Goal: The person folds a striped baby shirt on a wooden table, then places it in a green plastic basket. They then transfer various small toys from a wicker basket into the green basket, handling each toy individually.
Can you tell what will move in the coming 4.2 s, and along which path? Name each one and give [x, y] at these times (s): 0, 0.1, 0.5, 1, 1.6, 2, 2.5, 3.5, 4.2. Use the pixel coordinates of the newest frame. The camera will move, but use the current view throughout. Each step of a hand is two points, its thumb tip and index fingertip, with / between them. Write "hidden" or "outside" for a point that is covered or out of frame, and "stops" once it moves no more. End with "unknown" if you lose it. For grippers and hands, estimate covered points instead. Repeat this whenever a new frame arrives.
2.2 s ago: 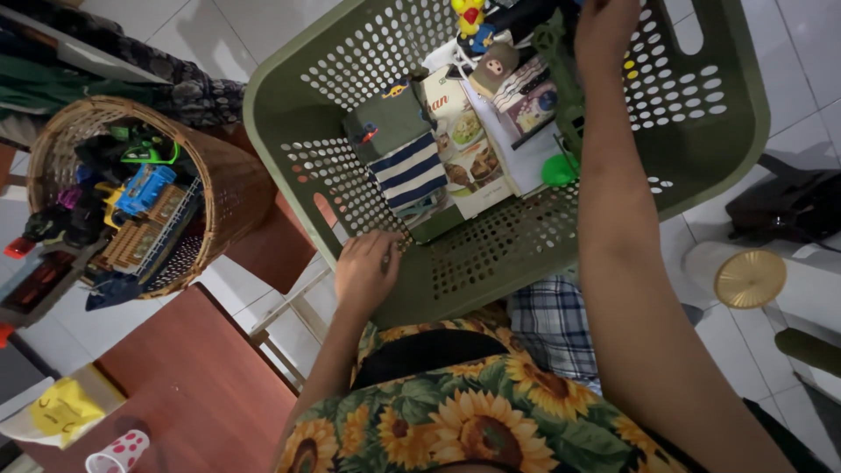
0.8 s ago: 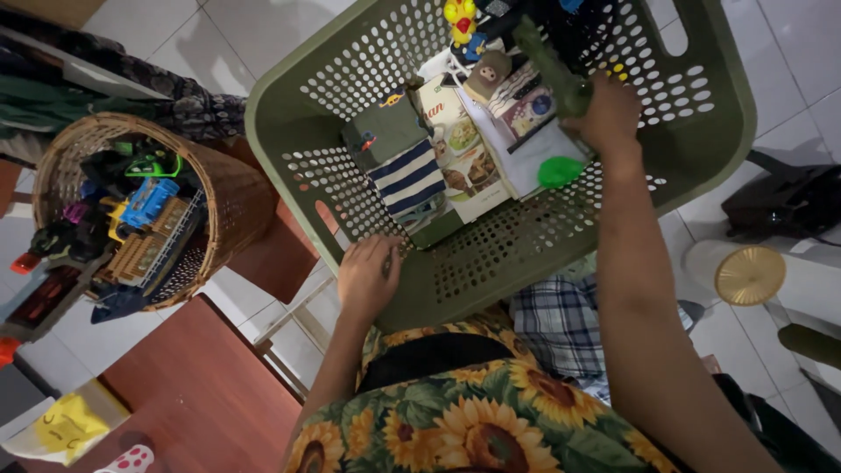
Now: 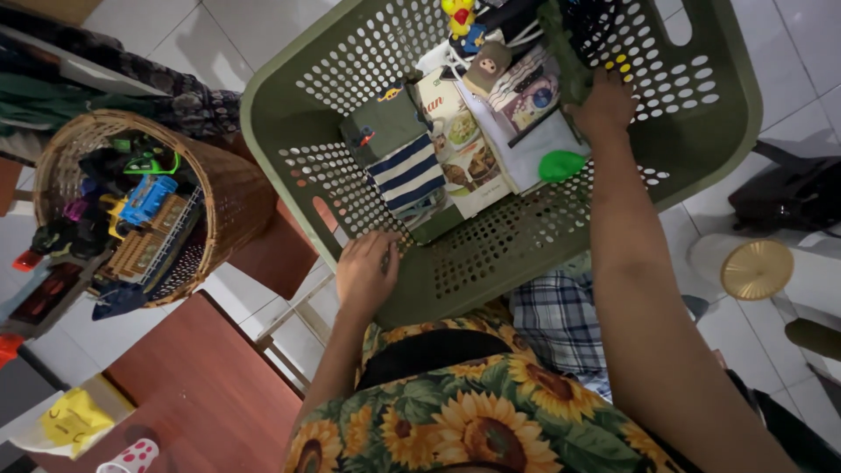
dark green military toy: [565, 59] [566, 59] [569, 67] [577, 92] stops
bright green plastic toy: [561, 164] [561, 164] [561, 164] [545, 170] [549, 75] [593, 36] [598, 45] stops
left hand: [393, 244]/[400, 238] [392, 244]/[400, 239] [389, 244]/[396, 240] [391, 246]/[395, 245] [393, 246]/[397, 240] [390, 244]/[395, 239] [391, 248]/[396, 242] [163, 292]/[173, 286] [150, 293]/[164, 283]
right hand: [565, 105]/[600, 68] [565, 105]/[600, 69] [568, 97]/[609, 67] [535, 159]/[551, 144] [540, 93]/[565, 57] [608, 20]/[621, 26] [605, 69]/[618, 55] [292, 181]/[277, 176] [149, 271]/[106, 267]

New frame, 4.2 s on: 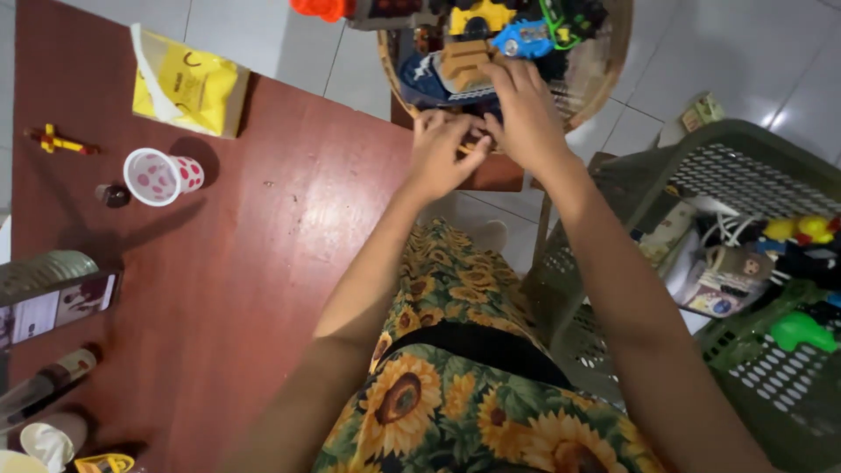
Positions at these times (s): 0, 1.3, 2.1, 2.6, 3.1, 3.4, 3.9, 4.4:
blue toy ship with brown deck: [463, 72] [645, 83] [529, 146] [690, 226] [804, 347] [785, 346] [762, 326] [750, 317]
left hand: [488, 138]/[481, 133] [485, 137]/[492, 136] [523, 132]/[495, 92] [704, 263]/[697, 172] [655, 297]/[667, 296] [632, 290]/[641, 297] [626, 288]/[630, 291] [632, 291]/[633, 294]
right hand: [488, 109]/[482, 67] [553, 129]/[609, 59] [587, 215]/[646, 161] [711, 291]/[732, 237] [781, 357]/[832, 368] [752, 355]/[792, 371] [732, 340]/[774, 354] [724, 332]/[763, 345]

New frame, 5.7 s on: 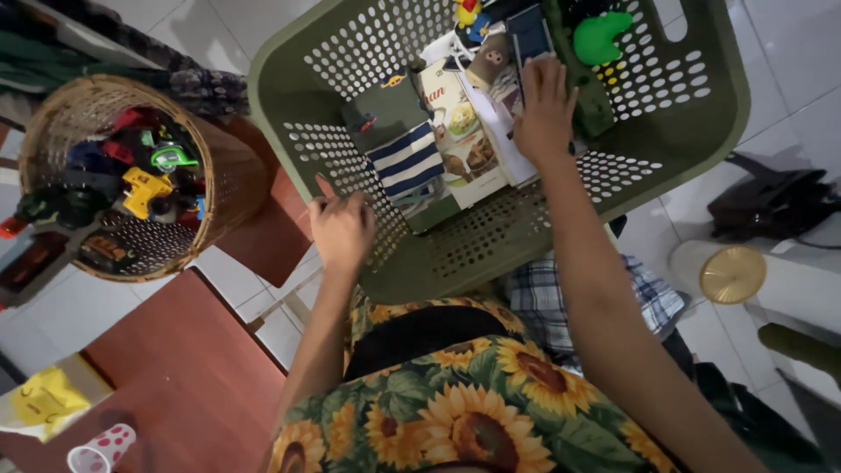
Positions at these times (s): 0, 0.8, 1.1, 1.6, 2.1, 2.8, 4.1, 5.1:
blue toy ship with brown deck: [541, 72] [533, 89] stops
purple toy car: hidden hidden hidden hidden hidden [2, 206] [250, 138] [592, 138]
left hand: [361, 206]/[367, 206] [223, 234]/[223, 231] [126, 275]/[123, 267] [143, 298]/[105, 297] [137, 297]/[105, 297] [134, 297]/[102, 297] [168, 281]/[132, 283] [167, 283]/[144, 286]
right hand: [514, 113]/[526, 64] [377, 182]/[359, 161] [251, 185]/[239, 174] [143, 222]/[110, 219] [87, 212]/[15, 194] [23, 217]/[5, 189] [280, 123]/[270, 121] [590, 144]/[602, 140]

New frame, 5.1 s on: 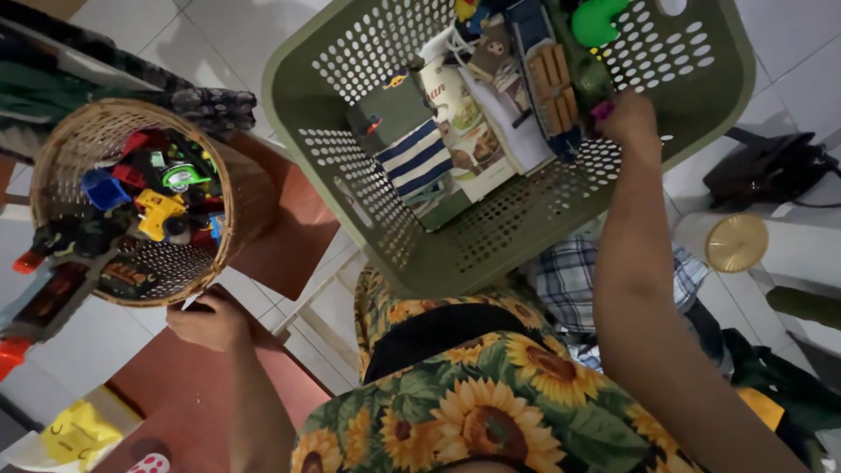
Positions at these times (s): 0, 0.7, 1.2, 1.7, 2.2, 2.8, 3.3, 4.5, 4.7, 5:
purple toy car: [602, 113] [596, 130] [584, 135] [571, 139] stops
yellow toy loader: [160, 213] [160, 213] [160, 213] [160, 213] [160, 213] [160, 213] [113, 225] [167, 238] [157, 266] [147, 294]
left hand: [193, 298]/[171, 303] [196, 296]/[172, 303] [192, 300]/[174, 302] [183, 295]/[136, 312] [182, 302]/[123, 313] [168, 309]/[111, 317] [170, 310]/[117, 316] [147, 304]/[144, 284] [142, 301]/[159, 271] [141, 299]/[159, 273]
right hand: [599, 120]/[610, 115] [597, 119]/[620, 106] [538, 95]/[546, 96] [301, 179]/[289, 170] [166, 227]/[154, 223] [154, 235]/[98, 225] [111, 251]/[67, 233] [169, 259]/[144, 220] [149, 307]/[108, 274] [145, 335]/[100, 318]

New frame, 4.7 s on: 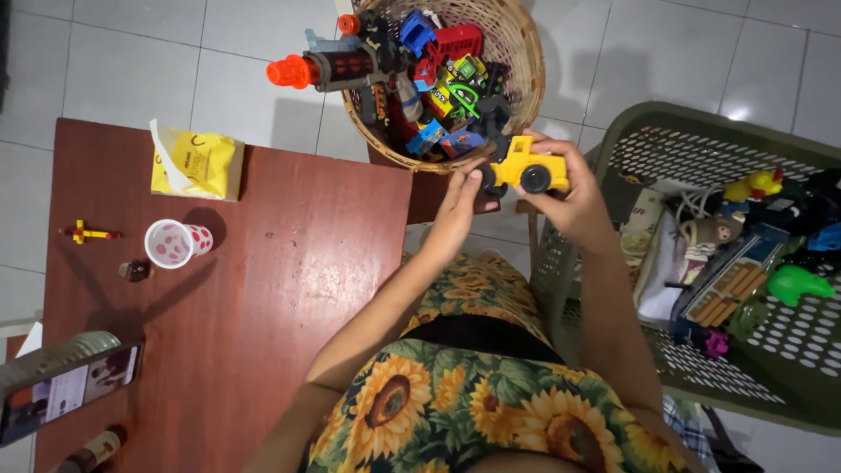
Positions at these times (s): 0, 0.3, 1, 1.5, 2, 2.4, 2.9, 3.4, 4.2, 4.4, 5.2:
yellow toy loader: [526, 167] [510, 178] [537, 212] [627, 244] [795, 303] [785, 342] [751, 342] [757, 348] stops
left hand: [476, 171]/[485, 160] [487, 172]/[487, 161] [533, 199]/[530, 174] [662, 247]/[660, 197] [636, 288]/[648, 268] [638, 287]/[648, 274] [640, 290]/[646, 277] [638, 288]/[643, 277] [607, 277]/[629, 275] [583, 235]/[599, 234] [466, 140]/[457, 129]
right hand: [512, 190]/[529, 147] [506, 209]/[512, 172] [569, 232]/[599, 174] [652, 257]/[659, 234] [824, 329]/[824, 312] [787, 348]/[805, 352] [760, 354]/[779, 357] [782, 351]/[823, 345] [593, 277]/[596, 260] [601, 256]/[602, 237] [485, 89]/[476, 56]

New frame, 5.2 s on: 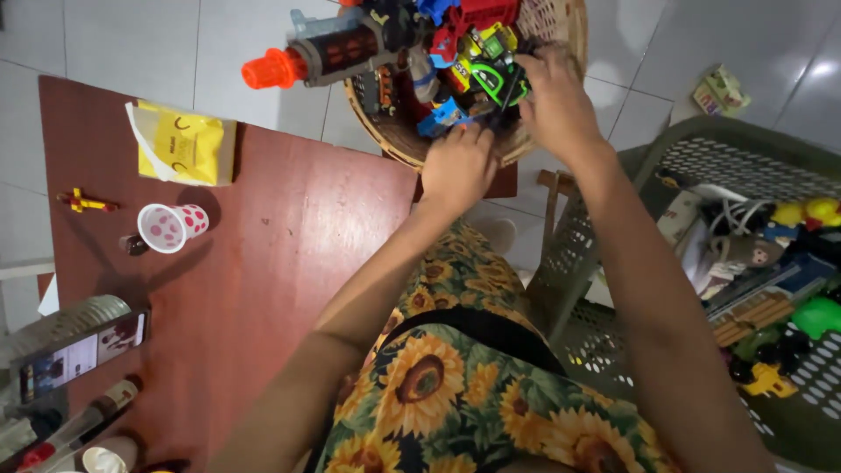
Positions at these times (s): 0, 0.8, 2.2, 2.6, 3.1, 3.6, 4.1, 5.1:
black toy vehicle: hidden [515, 61] [765, 362] outside outside outside outside hidden
round wicker basket: [465, 68] [463, 55] [469, 49] [475, 61] [469, 68] [471, 66] [463, 64] [475, 77]
left hand: [492, 156]/[484, 142] [492, 163]/[483, 148] [504, 171]/[486, 161] [502, 176]/[490, 171] [501, 182]/[481, 177] [504, 180]/[485, 171] [502, 178]/[479, 169] [456, 187]/[461, 189]
right hand: [522, 97]/[518, 57] [501, 82]/[514, 46] [761, 342]/[801, 364] outside outside outside outside [656, 202]/[651, 192]

